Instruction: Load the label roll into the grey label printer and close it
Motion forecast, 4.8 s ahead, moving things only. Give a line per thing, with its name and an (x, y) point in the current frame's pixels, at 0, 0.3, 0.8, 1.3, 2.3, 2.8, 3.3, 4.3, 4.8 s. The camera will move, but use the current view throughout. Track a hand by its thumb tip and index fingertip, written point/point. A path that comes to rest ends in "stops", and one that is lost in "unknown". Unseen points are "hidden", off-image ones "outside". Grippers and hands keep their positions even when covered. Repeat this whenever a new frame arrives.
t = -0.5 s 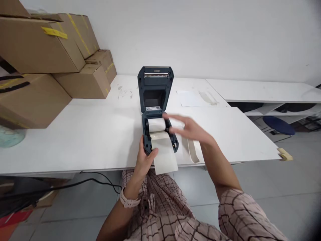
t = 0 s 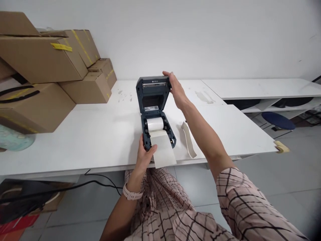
grey label printer: (156, 120) (158, 128) (158, 131) (158, 129) (159, 129) (159, 128) (156, 118) stops
large white label roll: (155, 124) (155, 124) (155, 124) (155, 124) (155, 124) (155, 124) (155, 124) (157, 120) (173, 112)
left hand: (156, 142)/(144, 132) (149, 145)/(136, 135) (155, 136)/(150, 131) (167, 161)/(162, 168) (148, 148)/(142, 137) (139, 147)/(140, 133) (147, 129)/(141, 123) (146, 130)/(144, 121) (147, 130)/(144, 121)
right hand: (171, 73)/(160, 71) (171, 127)/(169, 122) (171, 134)/(170, 126) (171, 135)/(170, 127) (177, 143)/(179, 131) (181, 139)/(177, 128) (162, 91)/(170, 73) (162, 128)/(150, 115) (174, 117)/(170, 108)

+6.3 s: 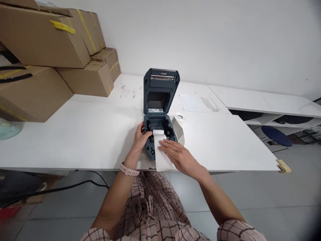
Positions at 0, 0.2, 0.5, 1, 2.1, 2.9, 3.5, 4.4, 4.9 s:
grey label printer: (160, 119) (159, 119) (159, 118) (159, 119) hidden (161, 135) (161, 135) (161, 136) (163, 130)
left hand: (152, 132)/(146, 121) (153, 131)/(147, 120) (154, 130)/(147, 120) (156, 143)/(146, 130) (145, 158)/(145, 157) (168, 164)/(162, 172) (167, 164)/(161, 173) (168, 164)/(162, 175) (139, 145)/(139, 135)
right hand: (167, 154)/(156, 148) (169, 153)/(158, 150) (168, 154)/(158, 151) (167, 167)/(160, 149) unknown

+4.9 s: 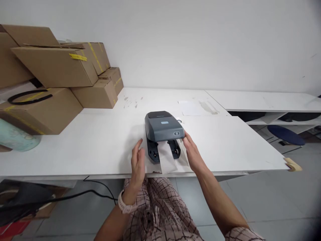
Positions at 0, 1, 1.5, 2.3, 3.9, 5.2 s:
grey label printer: (163, 133) (160, 127) (160, 127) (161, 125) (159, 125) (163, 138)
large white label roll: (180, 123) (180, 123) (180, 123) (169, 121) (159, 132) (159, 132)
small white label roll: hidden (168, 132) (196, 133) (195, 138) stops
left hand: (142, 148)/(142, 140) (151, 138)/(146, 122) (150, 139)/(145, 123) (150, 139)/(146, 123) (162, 154)/(145, 142) (155, 151)/(147, 145)
right hand: (184, 136)/(180, 126) (173, 141)/(163, 135) (197, 135)/(193, 128) (170, 123)/(167, 115) (180, 83)/(171, 80) (173, 143)/(175, 134)

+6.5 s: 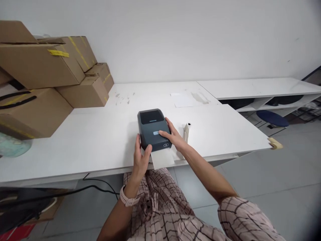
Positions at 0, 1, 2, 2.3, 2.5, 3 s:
grey label printer: (154, 131) (152, 120) stops
large white label roll: (151, 125) (151, 125) (161, 116) (174, 113) (172, 117) (172, 118)
left hand: (148, 145)/(137, 134) (142, 127)/(135, 119) (144, 132)/(139, 122) stops
right hand: (160, 131)/(165, 118) (158, 85)/(162, 72) (164, 127)/(153, 108) (173, 120)/(171, 108) (175, 122)/(171, 112) (187, 130)/(182, 127)

